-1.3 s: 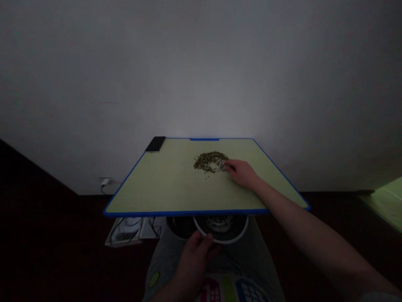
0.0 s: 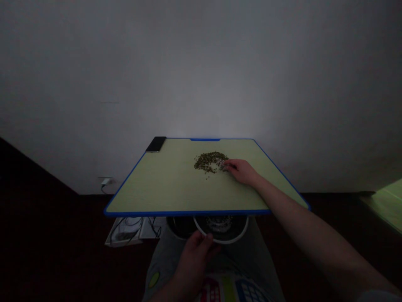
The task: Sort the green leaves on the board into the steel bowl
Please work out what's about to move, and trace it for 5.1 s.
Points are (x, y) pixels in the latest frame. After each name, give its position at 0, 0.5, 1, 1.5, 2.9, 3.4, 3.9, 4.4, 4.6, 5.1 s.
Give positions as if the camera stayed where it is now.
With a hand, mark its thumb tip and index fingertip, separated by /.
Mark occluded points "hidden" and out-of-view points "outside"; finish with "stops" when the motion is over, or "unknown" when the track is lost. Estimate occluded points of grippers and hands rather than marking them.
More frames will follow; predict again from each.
clear plastic scraper: (224, 166) (223, 166) (224, 166) (222, 167) (217, 166) (216, 170) (214, 180) (217, 199) (218, 203) (221, 206)
right hand: (227, 167)/(222, 164) (226, 167)/(221, 164) (226, 167)/(221, 164) (224, 168)/(219, 165) (219, 166)/(213, 165) (218, 170)/(211, 169) (216, 177)/(209, 176) (216, 194)/(209, 194) (217, 198)/(210, 197) (221, 207)/(215, 206)

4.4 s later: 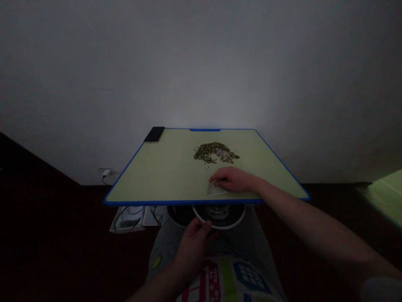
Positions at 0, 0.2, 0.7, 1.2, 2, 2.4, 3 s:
clear plastic scraper: (216, 189) (217, 192) (221, 195) (220, 177) (221, 191) (221, 193) (223, 182)
right hand: (216, 184)/(208, 184) (216, 187)/(210, 187) (221, 196)/(214, 195) (225, 176)/(220, 172) (218, 187)/(212, 185) (220, 189)/(213, 188) (228, 181)/(221, 178)

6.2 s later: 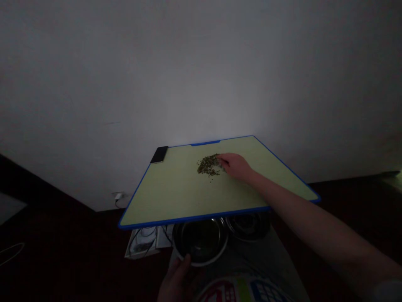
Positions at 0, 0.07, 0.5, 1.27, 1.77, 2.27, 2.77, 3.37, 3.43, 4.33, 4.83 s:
clear plastic scraper: (220, 162) (218, 162) (233, 158) (240, 164) (237, 164) (229, 153) (217, 159) (218, 165) (218, 165) (240, 162) (240, 164)
steel bowl with green leaves: (200, 239) (202, 240) (212, 241) (213, 241) (214, 240) stops
left hand: (190, 256)/(187, 249) (191, 256)/(188, 249) (201, 258)/(198, 245) (204, 259)/(199, 243) unknown
right hand: (222, 163)/(216, 160) (221, 161)/(215, 158) (236, 157)/(230, 154) (245, 163)/(240, 163) (242, 164)/(236, 163) (233, 153)/(229, 149) (218, 157)/(214, 156) (221, 165)/(215, 165) (221, 164)/(215, 164) (244, 162)/(240, 160) (245, 165)/(241, 165)

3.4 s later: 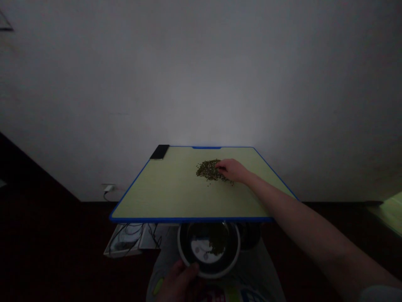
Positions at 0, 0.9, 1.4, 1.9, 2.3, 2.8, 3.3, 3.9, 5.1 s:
clear plastic scraper: (217, 170) (238, 171) (238, 172) (237, 173) (232, 182) (224, 192) (212, 207) (220, 186) (221, 176)
left hand: (201, 262)/(199, 255) (199, 263)/(198, 257) (199, 261)/(196, 256) (199, 262)/(196, 246) (202, 261)/(201, 255) stops
right hand: (220, 170)/(214, 168) (243, 171)/(239, 169) (243, 174)/(239, 174) (242, 176)/(237, 175) (236, 179)/(233, 178) (229, 188)/(228, 189) (217, 203)/(216, 204) (225, 188)/(223, 187) (224, 176)/(223, 176)

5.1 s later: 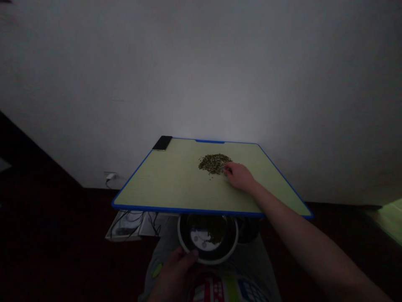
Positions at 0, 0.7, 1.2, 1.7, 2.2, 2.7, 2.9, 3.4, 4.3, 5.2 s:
clear plastic scraper: (223, 170) (220, 170) (219, 170) (219, 170) (215, 169) (209, 171) (207, 175) (208, 196) (214, 204) (248, 167)
right hand: (226, 171)/(225, 171) (223, 170)/(222, 170) (223, 170)/(221, 171) (222, 169)/(221, 170) (219, 168)/(217, 168) (212, 168)/(209, 167) (210, 172)/(206, 171) (208, 193)/(204, 191) (218, 202)/(213, 200) (252, 164)/(250, 165)

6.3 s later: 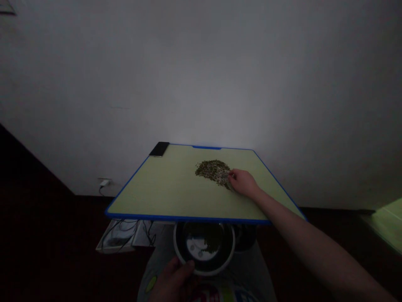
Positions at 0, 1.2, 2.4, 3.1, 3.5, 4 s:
clear plastic scraper: (226, 179) (226, 181) (235, 183) (232, 183) (227, 185) (227, 184)
right hand: (230, 176)/(229, 176) (228, 178)/(227, 175) (236, 181)/(232, 177) (231, 179)/(224, 176) (228, 181)/(221, 179) (227, 182)/(219, 179)

